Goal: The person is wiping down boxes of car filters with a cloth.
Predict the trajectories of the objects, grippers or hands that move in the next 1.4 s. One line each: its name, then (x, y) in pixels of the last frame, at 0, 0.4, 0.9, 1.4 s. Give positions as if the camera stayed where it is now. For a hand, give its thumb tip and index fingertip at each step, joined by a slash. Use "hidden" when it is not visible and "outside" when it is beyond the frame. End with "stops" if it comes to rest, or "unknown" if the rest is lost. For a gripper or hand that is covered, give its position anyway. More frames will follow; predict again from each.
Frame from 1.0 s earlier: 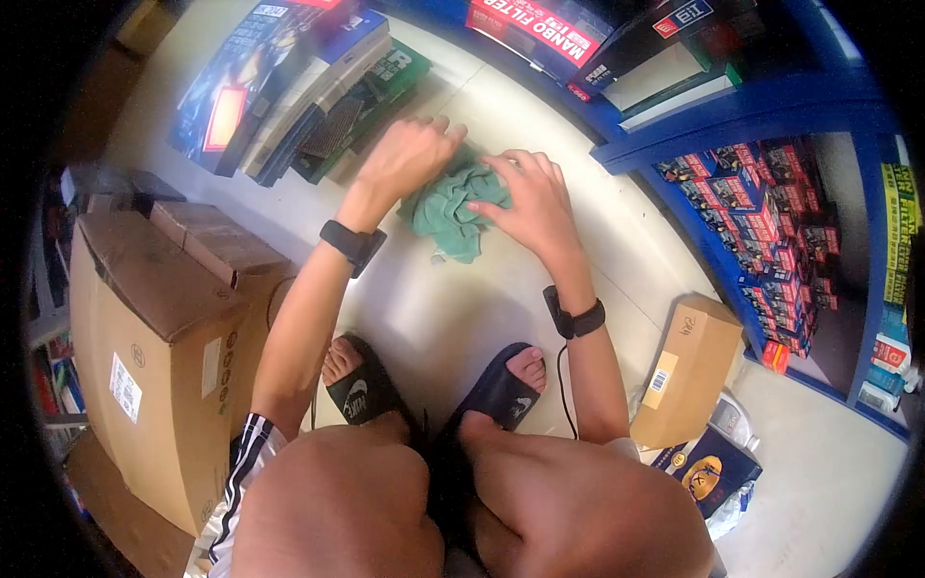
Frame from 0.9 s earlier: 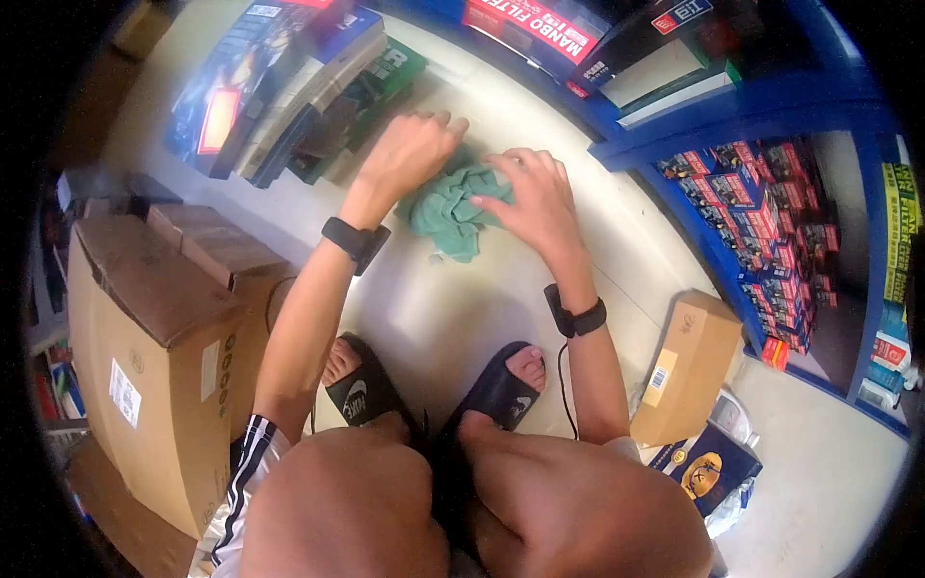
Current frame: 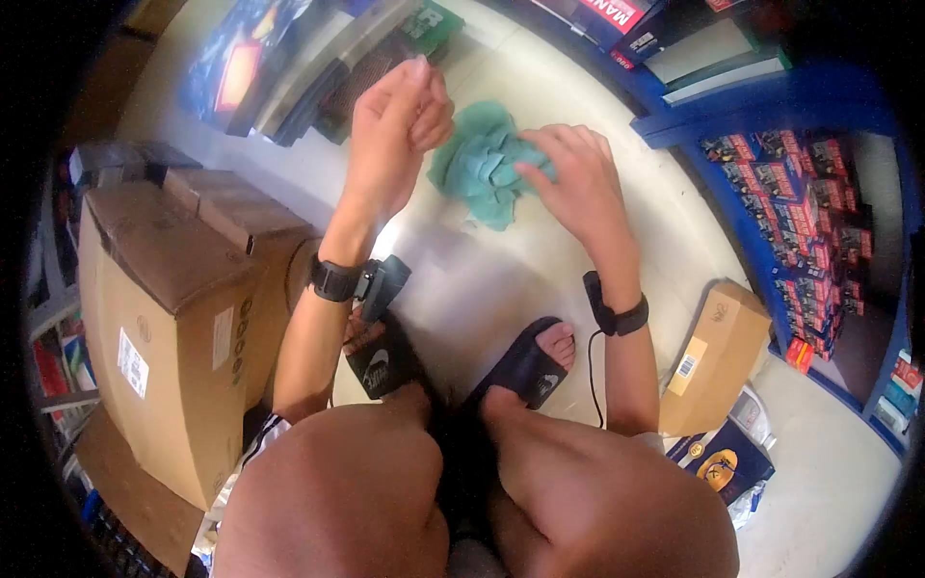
red and blue Manbo filter box: (604, 17) (604, 17) outside outside
left hand: (417, 58)/(436, 96) (515, 47)/(501, 46) outside outside
right hand: (522, 163)/(526, 134) (560, 89)/(575, 49) (615, 27)/(610, 65) (626, 25)/(596, 64)

